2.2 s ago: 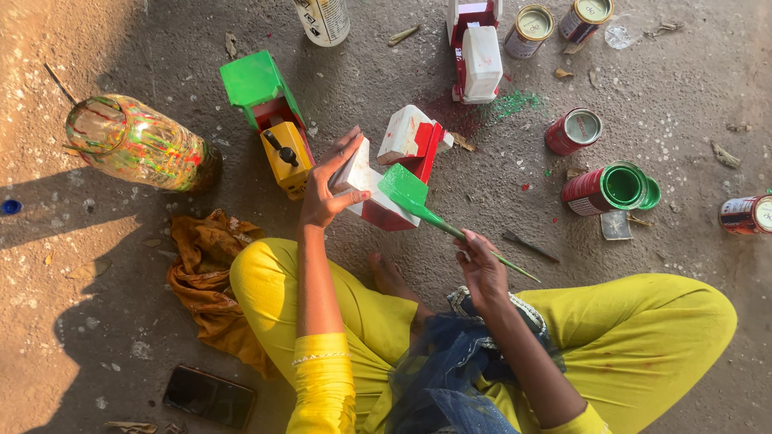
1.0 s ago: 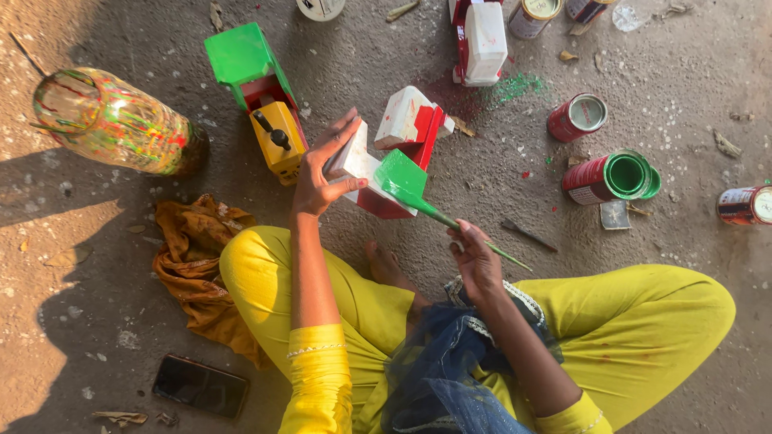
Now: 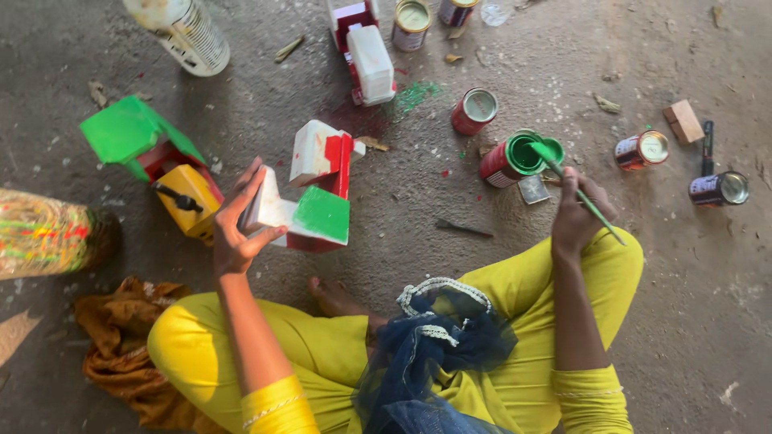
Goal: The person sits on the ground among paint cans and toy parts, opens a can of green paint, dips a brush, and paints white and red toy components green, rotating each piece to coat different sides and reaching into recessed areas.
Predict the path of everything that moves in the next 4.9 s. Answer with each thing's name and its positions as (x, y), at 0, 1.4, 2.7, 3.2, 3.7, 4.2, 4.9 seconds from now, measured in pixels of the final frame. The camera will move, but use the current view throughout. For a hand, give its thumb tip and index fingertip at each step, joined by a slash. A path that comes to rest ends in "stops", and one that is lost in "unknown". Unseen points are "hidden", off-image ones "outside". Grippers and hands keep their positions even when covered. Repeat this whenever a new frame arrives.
green paintbrush: (579, 194) (542, 212) (538, 213) (540, 218) (551, 216) (518, 233) (352, 279)
left hand: (282, 229)/(263, 172) (295, 222)/(269, 164) (304, 224)/(275, 166) (303, 226)/(272, 168) (299, 229)/(273, 171) (306, 228)/(276, 170) (318, 237)/(280, 174)
right hand: (569, 171)/(568, 169) (544, 204)/(540, 191) (538, 210)/(542, 190) (544, 212)/(544, 194) (563, 218)/(559, 197) (534, 247)/(519, 215) (353, 285)/(351, 252)

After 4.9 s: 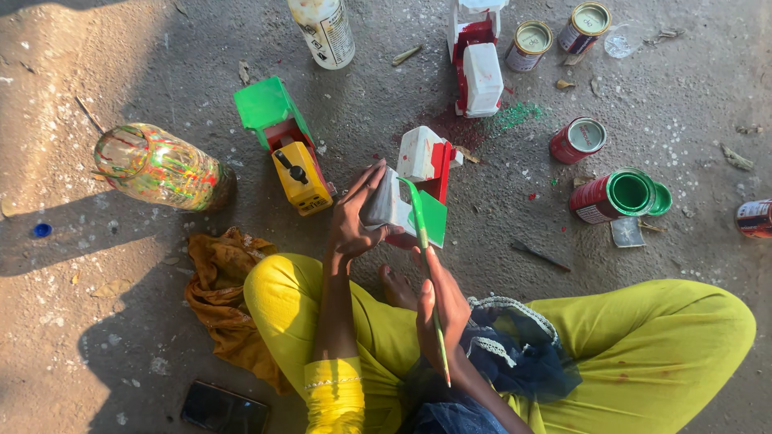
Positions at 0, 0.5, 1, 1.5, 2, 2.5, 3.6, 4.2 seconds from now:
green paintbrush: (428, 275) (426, 273) (438, 271) (425, 273) (428, 269) (432, 293) (439, 288) (451, 298)
right hand: (428, 281)/(432, 250) (426, 279)/(428, 248) (437, 275)/(439, 245) (427, 279)/(424, 249) (429, 271)/(426, 244) (434, 295)/(429, 265) (440, 289)/(435, 262) (453, 302)/(448, 270)

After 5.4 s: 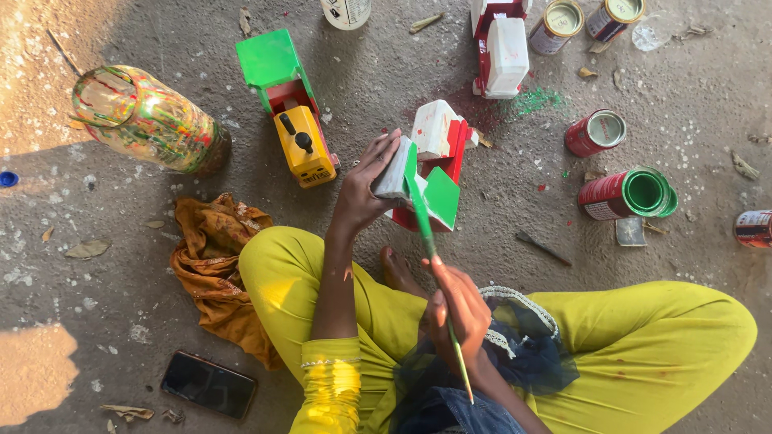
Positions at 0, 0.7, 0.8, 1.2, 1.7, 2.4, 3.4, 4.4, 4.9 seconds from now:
green paintbrush: (440, 283) (494, 305) (509, 269) (515, 234) (523, 242) (506, 242) (527, 260) (534, 274) (532, 276)
right hand: (442, 290)/(437, 259) (495, 298)/(486, 270) (529, 275)/(513, 253) (534, 255)/(527, 242) (533, 248)/(522, 235) (494, 239)/(487, 229) (513, 254)/(506, 246) (515, 264)/(509, 255) (517, 268)/(511, 260)

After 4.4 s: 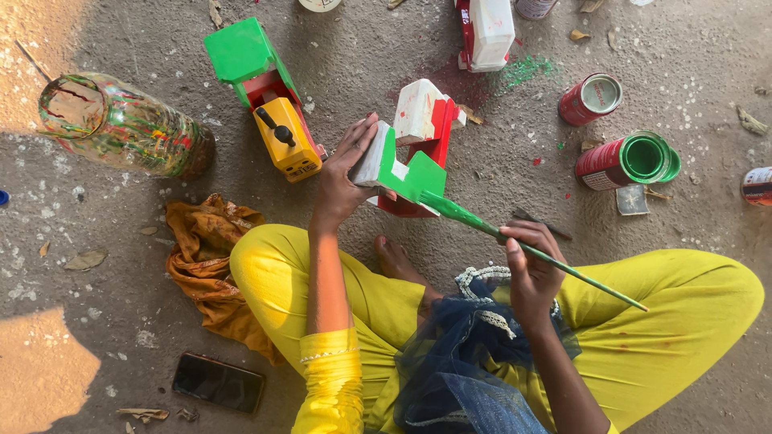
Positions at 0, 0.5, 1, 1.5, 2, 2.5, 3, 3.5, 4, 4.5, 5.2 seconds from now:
green paintbrush: (531, 250) (530, 252) (528, 254) (527, 251) (522, 251) (522, 259) (531, 265) (523, 263) (506, 278) (502, 291) (495, 292)
left hand: (399, 195)/(376, 123) (396, 194)/(373, 122) (394, 195)/(370, 121) (390, 191)/(368, 119) stops
right hand: (511, 241)/(504, 233) (514, 245)/(508, 237) (514, 247)/(507, 238) (511, 245)/(506, 237) (507, 245)/(502, 236) (508, 251)/(504, 243) (512, 256)/(508, 247) (507, 256)/(504, 248) (492, 270)/(493, 260) (487, 278)/(488, 268) (483, 281)/(484, 271)

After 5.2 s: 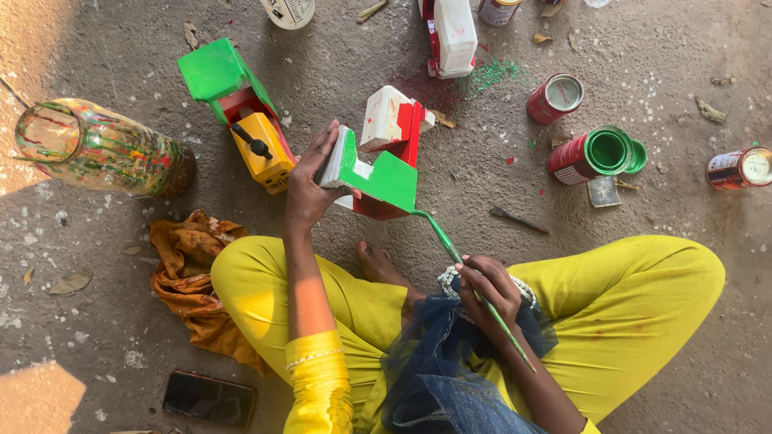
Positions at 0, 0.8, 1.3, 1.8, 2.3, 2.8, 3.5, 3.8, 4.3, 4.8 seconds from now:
green paintbrush: (475, 286) (474, 279) (472, 279) (473, 284) (473, 284) (482, 281) (460, 218) (474, 233) (469, 239) (459, 236)
right hand: (464, 276)/(462, 266) (462, 266)/(462, 256) (461, 266)/(462, 257) (460, 272)/(459, 262) (458, 271)/(457, 261) (469, 273)/(468, 263) (448, 213)/(442, 204) (456, 219)/(452, 212) (449, 226)/(448, 218) (438, 224)/(438, 215)

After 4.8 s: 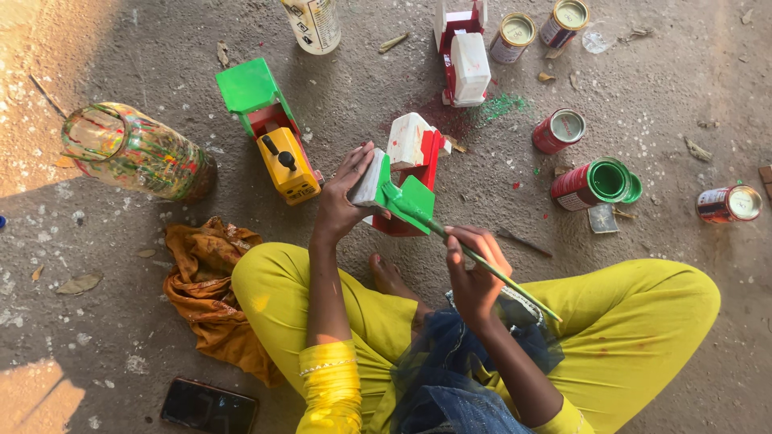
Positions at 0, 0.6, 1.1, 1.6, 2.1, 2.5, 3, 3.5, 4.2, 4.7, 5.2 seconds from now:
green paintbrush: (472, 253) (467, 253) (467, 252) (463, 257) (468, 260) (468, 261) (472, 268) (486, 276) (472, 275) (472, 265) (477, 267)
right hand: (452, 241)/(452, 232) (447, 236)/(448, 228) (446, 231)/(446, 224) (445, 239)/(445, 231) (451, 242)/(453, 234) (450, 241)/(451, 233) (452, 248)/(454, 242) (467, 259)/(467, 250) (459, 259)/(461, 249) (461, 251)/(461, 240) (463, 251)/(463, 241)

